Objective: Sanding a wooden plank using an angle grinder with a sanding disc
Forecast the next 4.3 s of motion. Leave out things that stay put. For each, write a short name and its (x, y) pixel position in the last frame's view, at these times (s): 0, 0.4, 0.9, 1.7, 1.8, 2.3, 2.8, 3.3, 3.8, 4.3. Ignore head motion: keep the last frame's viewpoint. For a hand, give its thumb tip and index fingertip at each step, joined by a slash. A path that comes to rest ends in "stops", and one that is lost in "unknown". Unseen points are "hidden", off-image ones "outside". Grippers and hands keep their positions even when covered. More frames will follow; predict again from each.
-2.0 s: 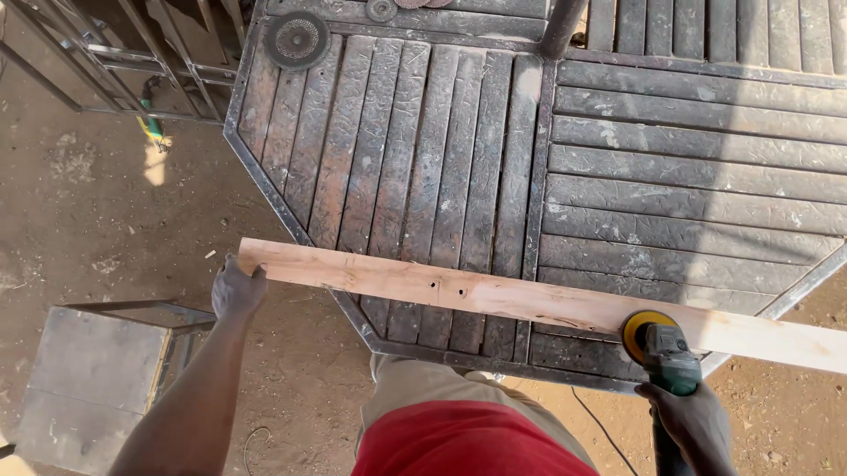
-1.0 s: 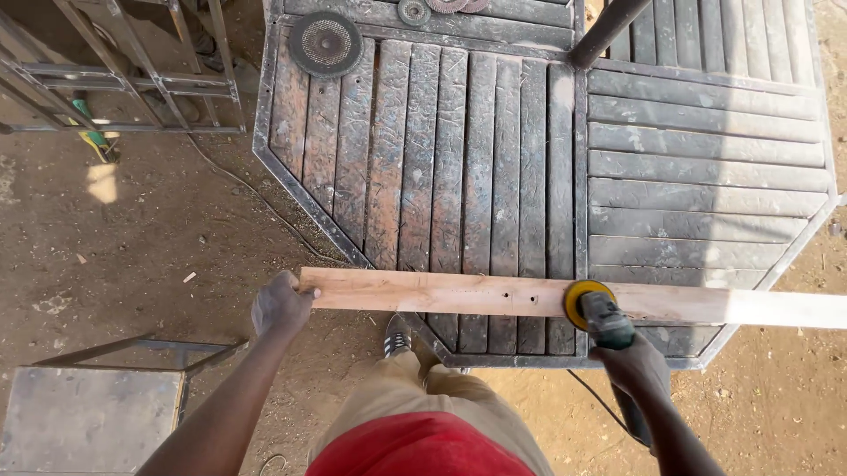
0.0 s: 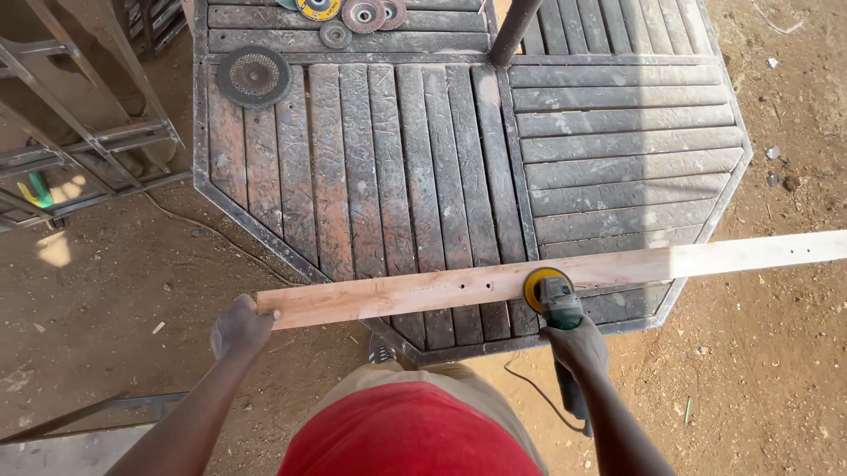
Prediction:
green angle grinder with yellow sanding disc: (562, 312) (470, 325) (545, 312) (597, 302) (551, 305) (707, 289) (504, 296) (596, 295) (401, 306) (420, 304)
left hand: (274, 315)/(262, 316) (277, 310)/(257, 318) (273, 316)/(250, 315) (409, 332)/(382, 294) (408, 329)/(380, 293) (413, 335)/(386, 294) (398, 331)/(383, 295) (332, 321)/(302, 310) (231, 297)/(260, 287) (201, 288)/(264, 288)
right hand: (541, 335)/(563, 331) (467, 354)/(487, 334) (538, 344)/(554, 328) (590, 323)/(605, 314) (546, 325)/(563, 308) (686, 304)/(699, 312) (511, 321)/(518, 293) (590, 326)/(603, 299) (404, 329)/(415, 304) (422, 336)/(437, 311)

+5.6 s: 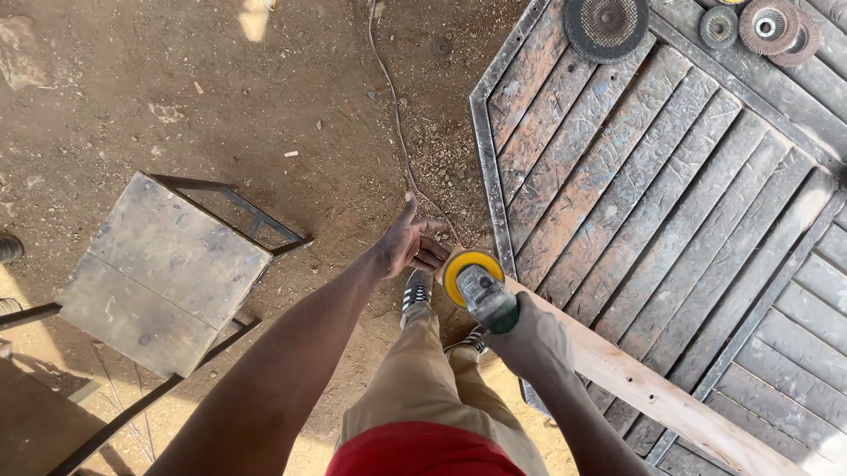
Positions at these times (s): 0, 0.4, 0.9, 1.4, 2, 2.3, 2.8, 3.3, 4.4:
green angle grinder with yellow sanding disc: (494, 307) (532, 350) (592, 370) (541, 369) (632, 430) (597, 384) (691, 459) (716, 451) outside
left hand: (407, 196)/(450, 231) (408, 199)/(445, 226) (428, 206)/(447, 228) (469, 254)/(456, 251) (468, 250)/(452, 249) (464, 248)/(451, 234) (471, 255)/(461, 240) (483, 278)/(469, 239) (532, 357)/(548, 303)
right hand: (490, 332)/(510, 315) (522, 374)/(541, 350) (571, 398)/(594, 382) (535, 402)/(552, 372) (602, 445)/(620, 438) (578, 407)/(605, 394) (651, 465)/(671, 474) (687, 467)/(703, 465) outside

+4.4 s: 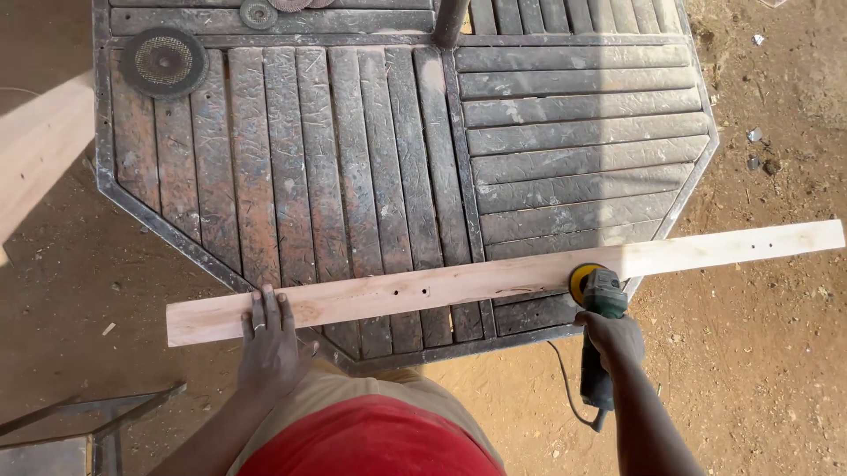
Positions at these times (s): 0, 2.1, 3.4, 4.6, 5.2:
green angle grinder with yellow sanding disc: (605, 305) (552, 301) (265, 341) (192, 369) (246, 348)
left hand: (316, 343)/(281, 294) (300, 332)/(277, 289) (124, 291)/(182, 298) (123, 274)/(190, 297) (83, 279)/(174, 289)
right hand: (572, 324)/(593, 330) (527, 326)/(529, 321) (266, 377)/(285, 340) (181, 404)/(215, 362) (231, 390)/(267, 344)

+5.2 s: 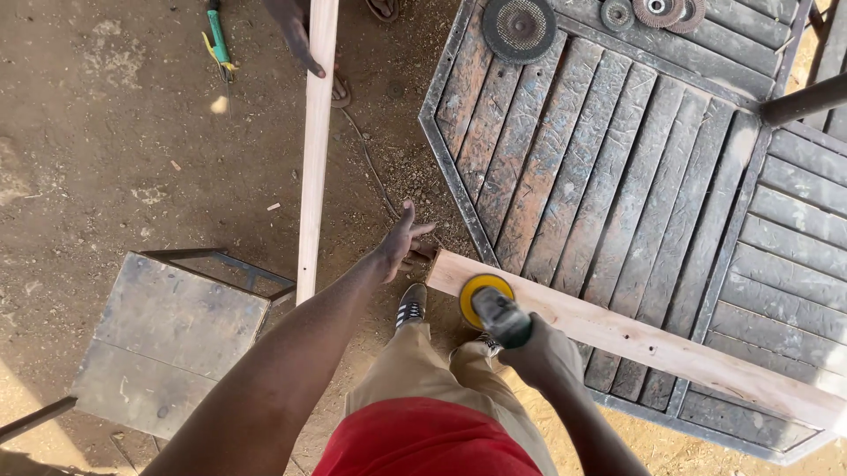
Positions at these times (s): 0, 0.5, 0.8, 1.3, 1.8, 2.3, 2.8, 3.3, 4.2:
green angle grinder with yellow sanding disc: (508, 324) (531, 292) (490, 282) (529, 324) (675, 393) (578, 353) (723, 406) (656, 379) (511, 336)
left hand: (405, 197)/(432, 229) (391, 202)/(408, 231) (393, 200)/(406, 229) (407, 211)/(415, 233) (442, 251)/(431, 243) (444, 253)/(427, 245) (484, 284)/(458, 241) (623, 424)/(595, 410) (525, 399)/(520, 383)
right hand: (495, 358)/(520, 327) (516, 330)/(538, 306) (479, 317)/(499, 287) (514, 352)/(541, 333) (639, 402)/(660, 410) (570, 379)/(586, 364) (692, 416)/(697, 423) (638, 403)/(646, 393) (521, 385)/(531, 348)

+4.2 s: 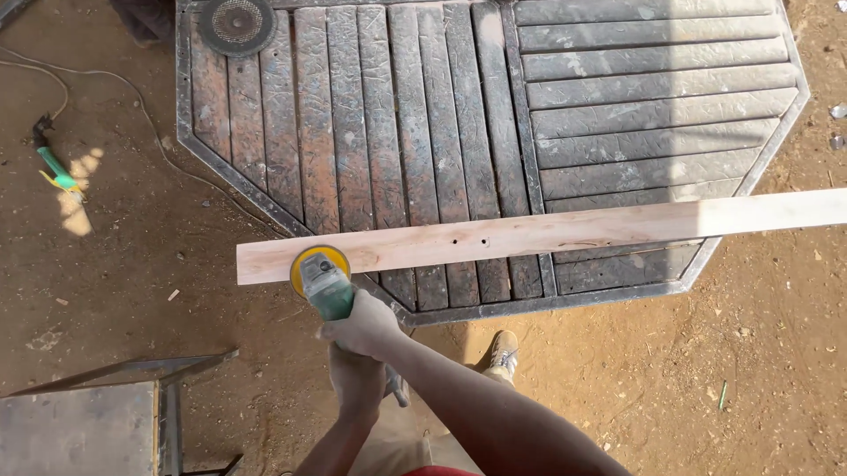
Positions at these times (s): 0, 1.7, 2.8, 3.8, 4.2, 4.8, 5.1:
green angle grinder with yellow sanding disc: (332, 296) (605, 283) (599, 266) (559, 254) (769, 232) (653, 233) (676, 231)
left hand: (397, 352)/(385, 339) (609, 347)/(583, 329) (637, 310)/(615, 297) (547, 327)/(550, 319) (730, 289)/(710, 262) (681, 321)/(662, 308) (692, 311)/(675, 297)
right hand: (321, 334)/(349, 297) (601, 298)/(600, 303) (603, 286)/(602, 287) (596, 266)/(591, 275) (762, 228)/(762, 247) (677, 244)/(660, 251) (695, 239)/(687, 249)

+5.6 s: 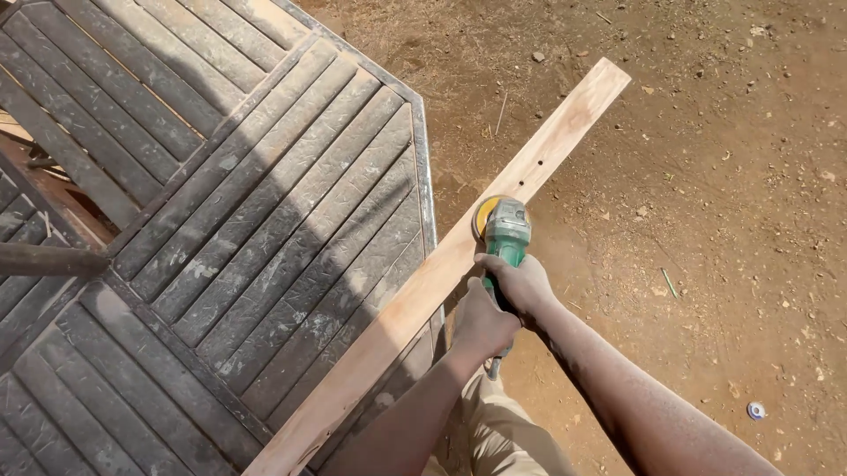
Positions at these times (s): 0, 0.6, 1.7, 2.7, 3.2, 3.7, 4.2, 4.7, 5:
green angle grinder with yellow sanding disc: (504, 247) (434, 318) (505, 210) (572, 118) (551, 171) (319, 403) outside outside outside
left hand: (509, 329)/(486, 297) (514, 315)/(480, 286) (543, 250)/(512, 231) (583, 179)/(539, 160) (559, 238)/(528, 219) (441, 456)/(412, 420) outside outside outside
right hand: (472, 263)/(490, 276) (406, 342)/(426, 343) (480, 220)/(488, 233) (544, 131)/(553, 147) (525, 178)/(535, 196) (290, 461)/(328, 422) outside outside outside

